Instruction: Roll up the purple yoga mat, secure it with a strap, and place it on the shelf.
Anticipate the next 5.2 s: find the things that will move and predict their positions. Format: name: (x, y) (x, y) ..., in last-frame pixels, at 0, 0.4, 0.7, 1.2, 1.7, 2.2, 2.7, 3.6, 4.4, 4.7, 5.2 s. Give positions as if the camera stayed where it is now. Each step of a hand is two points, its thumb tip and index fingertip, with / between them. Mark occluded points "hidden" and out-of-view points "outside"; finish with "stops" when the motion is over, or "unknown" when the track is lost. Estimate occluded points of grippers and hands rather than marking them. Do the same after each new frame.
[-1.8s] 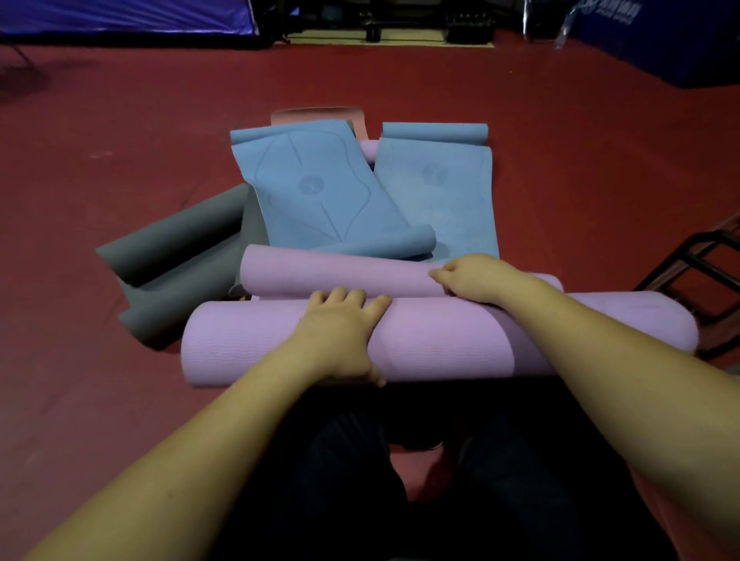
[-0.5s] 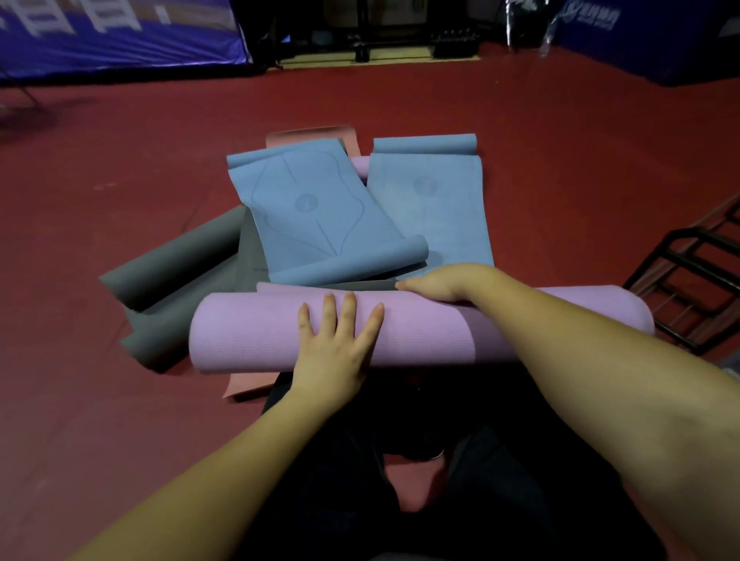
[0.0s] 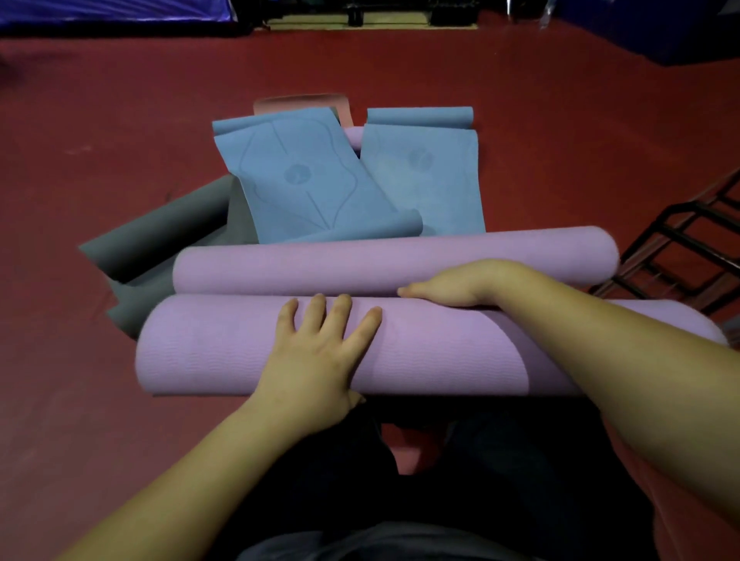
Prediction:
purple yoga mat: (422, 335) (419, 319) (418, 312) (416, 304) (416, 290) (410, 281) (408, 275) (405, 285) (398, 285) (403, 284) (361, 250)
left hand: (349, 410)/(359, 317) (363, 374)/(372, 281) (367, 362)/(373, 277) (382, 286)/(371, 280) (384, 259)/(362, 273) (388, 265)/(362, 266) (396, 271)/(363, 262) (387, 299)/(362, 274) (316, 246)/(316, 250) (224, 336)/(233, 336) (253, 260)/(262, 243)
right hand: (398, 288)/(411, 297) (407, 262)/(416, 244) (421, 238)/(422, 196) (427, 194)/(431, 194) (433, 188)/(440, 188) (421, 192)/(428, 189) (408, 184)/(415, 179) (408, 255)/(397, 244) (401, 315)/(399, 248) (397, 308)/(393, 250) (396, 268)/(391, 211)

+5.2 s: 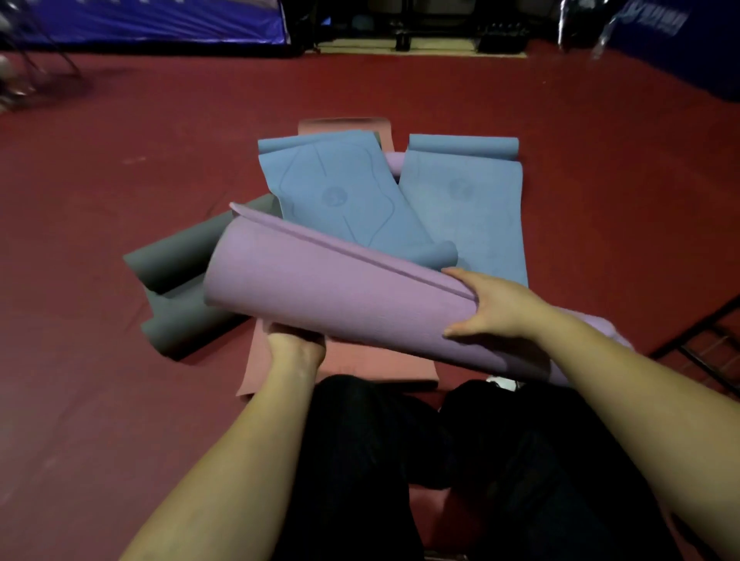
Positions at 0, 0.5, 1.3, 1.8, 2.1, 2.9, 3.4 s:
purple yoga mat: (405, 304) (422, 168) (473, 352) (469, 392) (475, 404) (478, 365) (516, 340)
left hand: (290, 303)/(300, 284) (366, 126)/(377, 125) (443, 311)/(454, 317) (461, 291)/(457, 277) (470, 320)/(468, 304) (482, 286)/(482, 283) (544, 300)/(540, 276)
right hand: (444, 332)/(441, 266) (492, 166)/(469, 161) (542, 340)/(508, 348) (512, 307)/(509, 291) (534, 329)/(519, 314) (528, 303)/(512, 305) (595, 313)/(585, 311)

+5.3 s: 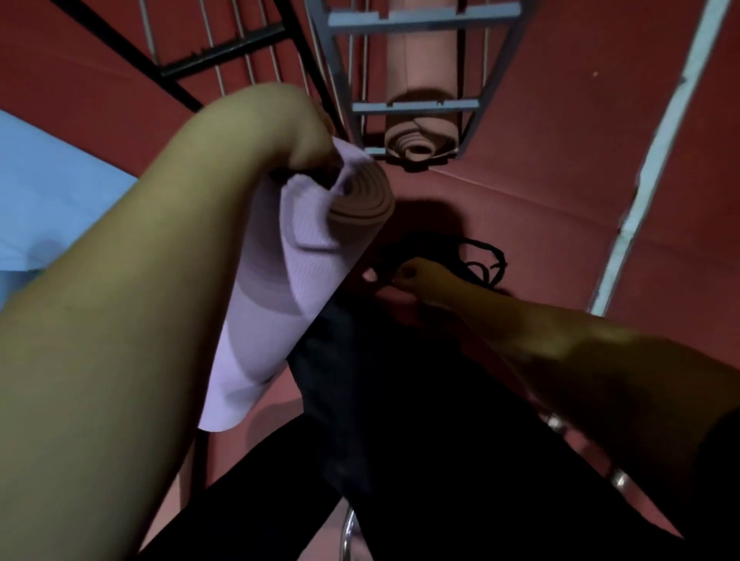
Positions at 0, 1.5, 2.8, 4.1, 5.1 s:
purple yoga mat: (289, 278) outside outside (101, 381) (77, 376)
black elastic strap: hidden outside outside (182, 432) (177, 441)
left hand: (326, 177)/(319, 154) outside outside (135, 471)/(151, 467) (117, 469)/(100, 455)
right hand: (391, 283)/(396, 287) outside outside (221, 396)/(222, 390) (190, 399)/(169, 370)

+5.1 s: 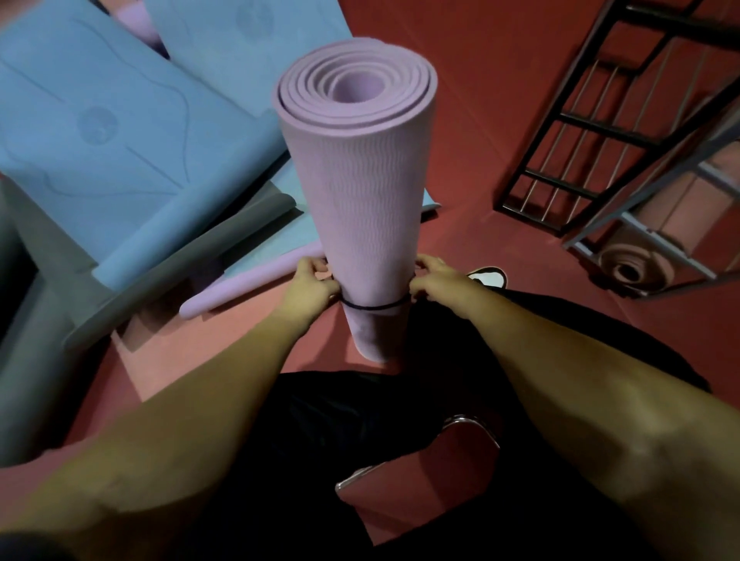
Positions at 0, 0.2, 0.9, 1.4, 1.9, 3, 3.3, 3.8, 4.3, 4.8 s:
purple yoga mat: (368, 220) (384, 199) (425, 244) (437, 275) (459, 266) (520, 227) (537, 200) (547, 205) (551, 205) (560, 197)
black elastic strap: (375, 307) (383, 285) (437, 237) (453, 268) (484, 255) (552, 195) (567, 174) (585, 177) (593, 173) (605, 166)
left hand: (336, 290)/(331, 273) (349, 269)/(352, 251) (441, 231)/(411, 212) (446, 268)/(417, 250) (470, 256)/(442, 238) (495, 270)/(468, 243) (501, 252)/(483, 237) (518, 263)/(488, 240) (536, 190)/(532, 192) (554, 154)/(560, 130)
right hand: (409, 290)/(400, 263) (412, 273)/(409, 244) (439, 266)/(426, 278) (441, 299)/(424, 305) (471, 285)/(460, 288) (505, 258)/(519, 253) (540, 241)/(537, 244) (520, 297)/(500, 294) (522, 304)/(507, 297) (527, 291)/(512, 289)

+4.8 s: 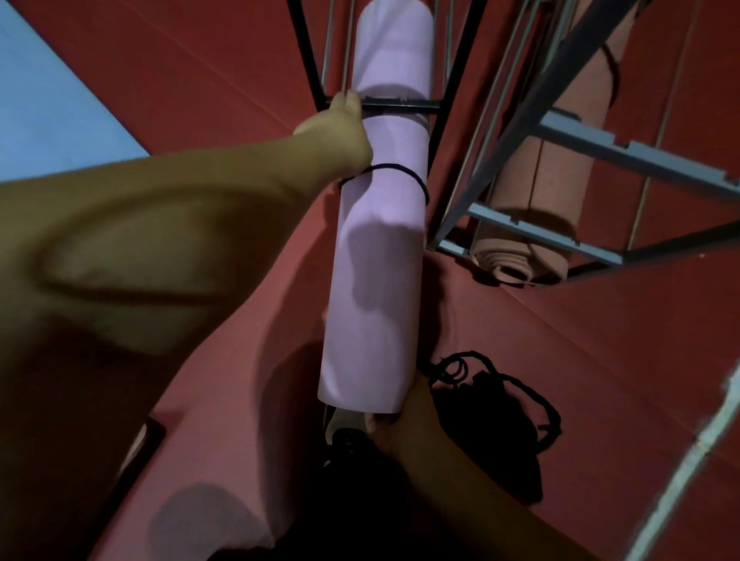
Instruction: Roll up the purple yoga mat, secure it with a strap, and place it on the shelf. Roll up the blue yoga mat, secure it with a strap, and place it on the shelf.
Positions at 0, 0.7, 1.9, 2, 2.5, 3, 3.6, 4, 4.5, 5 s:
purple yoga mat: (384, 202) (376, 181) (371, 97) (363, 121) stops
black elastic strap: (393, 167) (371, 146) (343, 54) (331, 60) (331, 60) hidden hidden hidden hidden hidden
left hand: (349, 140)/(346, 96) (327, 180)/(329, 160) (294, 247)/(310, 201) (293, 253)/(309, 208) outside outside outside outside outside unknown
right hand: (395, 354)/(375, 354) (393, 326)/(380, 322) (399, 267)/(358, 275) (386, 284)/(367, 302) outside/(24, 556) outside outside outside outside unknown

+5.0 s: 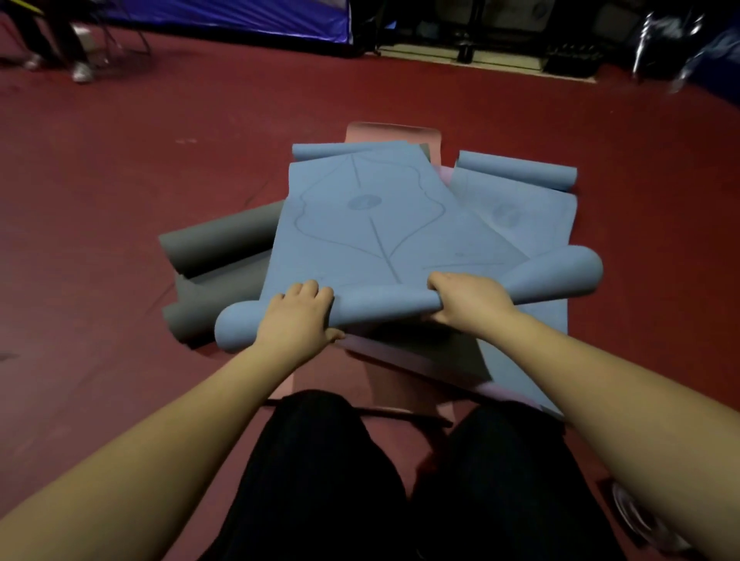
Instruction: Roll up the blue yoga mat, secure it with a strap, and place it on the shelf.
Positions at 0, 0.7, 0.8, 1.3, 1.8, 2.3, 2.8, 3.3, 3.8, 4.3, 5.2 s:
blue yoga mat with line pattern: (368, 211) (363, 279) (359, 287) stops
left hand: (345, 331)/(324, 303) (330, 398)/(305, 406) (332, 417)/(310, 438) (332, 421)/(315, 419) (314, 422)/(335, 376) (317, 431)/(306, 433) (319, 407)/(299, 445) (321, 404)/(305, 428) (323, 425)/(299, 450) (310, 390)/(302, 415) (314, 400)/(300, 424)
right hand: (422, 316)/(434, 292) (403, 416)/(428, 400) (407, 423)/(429, 412) (472, 418)/(495, 422) (484, 402)/(496, 418) (457, 419)/(477, 435) (462, 418)/(500, 439) (471, 409)/(499, 432) (454, 388)/(475, 393) (470, 382)/(491, 403) (471, 387)/(494, 408)

